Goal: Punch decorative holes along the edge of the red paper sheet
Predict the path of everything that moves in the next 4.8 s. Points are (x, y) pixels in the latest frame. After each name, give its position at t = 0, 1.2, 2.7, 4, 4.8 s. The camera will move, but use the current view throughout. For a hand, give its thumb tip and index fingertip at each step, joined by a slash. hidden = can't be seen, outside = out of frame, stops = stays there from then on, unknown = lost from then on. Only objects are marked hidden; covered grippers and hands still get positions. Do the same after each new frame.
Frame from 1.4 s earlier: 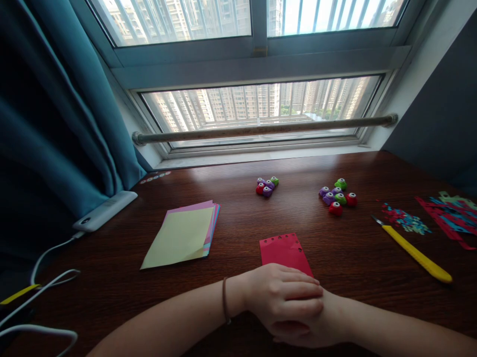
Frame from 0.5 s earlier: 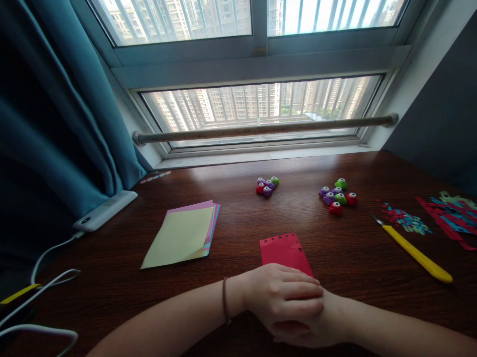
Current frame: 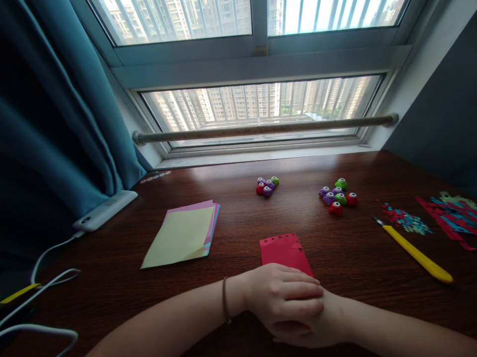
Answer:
left hand: (311, 351)/(320, 309) (308, 353)/(320, 309) (307, 354)/(319, 310) (310, 354)/(320, 309) outside/(321, 310)
right hand: (291, 290)/(311, 290) (303, 278)/(321, 277) (298, 278)/(322, 282) (301, 280)/(329, 279) unknown

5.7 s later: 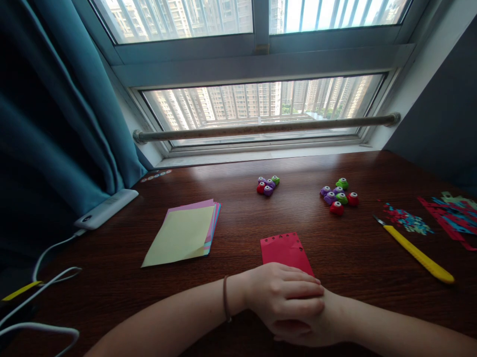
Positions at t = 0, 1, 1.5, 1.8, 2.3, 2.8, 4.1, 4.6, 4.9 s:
left hand: outside/(321, 310) outside/(322, 309) outside/(322, 310) (307, 356)/(322, 310) (309, 340)/(321, 309) outside/(321, 309) (308, 348)/(321, 309) (309, 350)/(322, 308) outside/(321, 309)
right hand: (301, 280)/(320, 278) (302, 279)/(318, 276) (302, 279)/(324, 280) (303, 282)/(337, 286) (302, 282)/(321, 280) stops

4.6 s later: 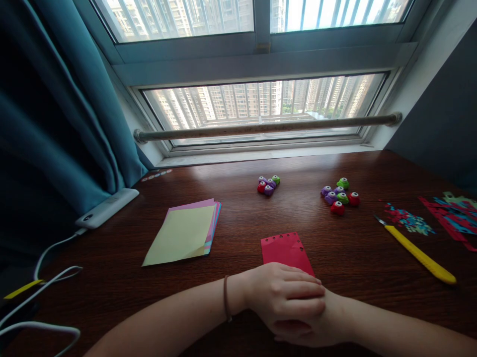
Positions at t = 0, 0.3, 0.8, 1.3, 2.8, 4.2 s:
left hand: (309, 350)/(323, 309) outside/(322, 310) (308, 339)/(321, 309) (309, 347)/(322, 310) outside/(321, 310) (309, 351)/(322, 310)
right hand: (301, 276)/(320, 277) (304, 278)/(321, 279) (299, 274)/(317, 274) (298, 273)/(312, 267) (303, 280)/(328, 279) (304, 282)/(332, 283)

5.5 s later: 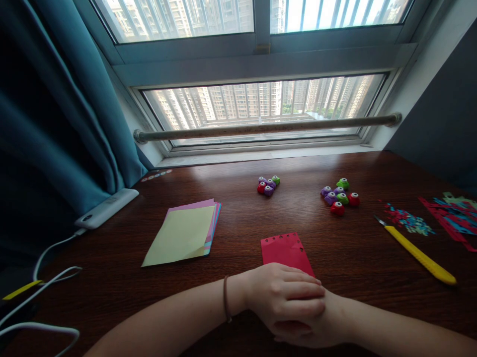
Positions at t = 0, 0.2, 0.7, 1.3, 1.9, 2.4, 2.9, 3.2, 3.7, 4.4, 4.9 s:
left hand: (311, 350)/(321, 310) (311, 349)/(321, 310) (311, 348)/(322, 310) (310, 353)/(322, 311) (310, 348)/(321, 310) (309, 341)/(322, 310) (310, 349)/(321, 310) stops
right hand: (300, 279)/(325, 283) (306, 281)/(326, 278) (302, 279)/(324, 279) (303, 279)/(328, 284) (302, 282)/(328, 283) (301, 278)/(325, 283) (300, 275)/(318, 276) (301, 270)/(316, 271) (303, 282)/(338, 287) (304, 281)/(333, 283) (303, 279)/(331, 281)

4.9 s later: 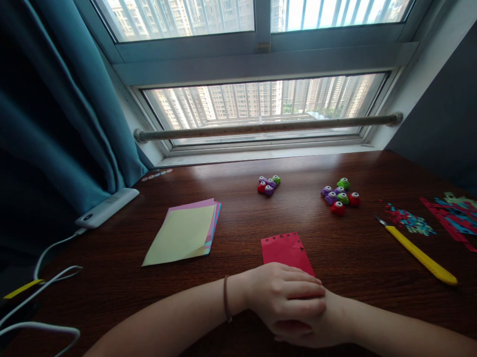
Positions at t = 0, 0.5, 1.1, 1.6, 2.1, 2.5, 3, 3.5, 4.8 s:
left hand: (310, 351)/(322, 309) (310, 345)/(323, 309) (310, 350)/(321, 311) (309, 355)/(322, 310) (309, 349)/(322, 310) (309, 341)/(322, 309) (309, 347)/(321, 310) (309, 346)/(322, 310) outside/(322, 310)
right hand: (304, 279)/(331, 281) (304, 281)/(318, 278) (303, 281)/(326, 279) (304, 281)/(319, 276) (304, 281)/(335, 285) (302, 280)/(326, 286) (301, 280)/(316, 279) (304, 280)/(322, 281) (298, 275)/(309, 269)

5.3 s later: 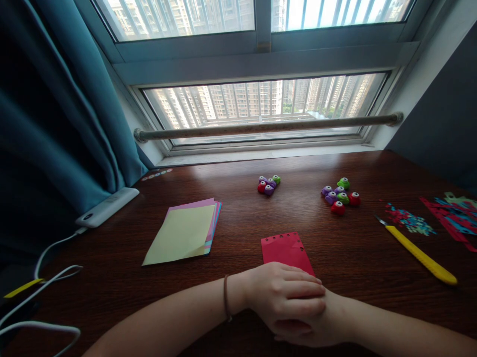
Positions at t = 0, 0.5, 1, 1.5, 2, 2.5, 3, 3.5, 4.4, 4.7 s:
left hand: outside/(322, 309) (309, 355)/(323, 309) (309, 353)/(322, 309) (308, 341)/(323, 309) (311, 341)/(322, 309) (309, 349)/(322, 309) outside/(323, 310) (310, 344)/(322, 309) (309, 355)/(322, 309) (310, 341)/(322, 308)
right hand: (295, 266)/(308, 264) (295, 278)/(312, 276) (291, 273)/(314, 283) (296, 280)/(316, 290) (298, 278)/(317, 282) (297, 282)/(319, 291) (298, 275)/(321, 280) (301, 277)/(326, 283) (300, 277)/(321, 282) (297, 277)/(312, 275)

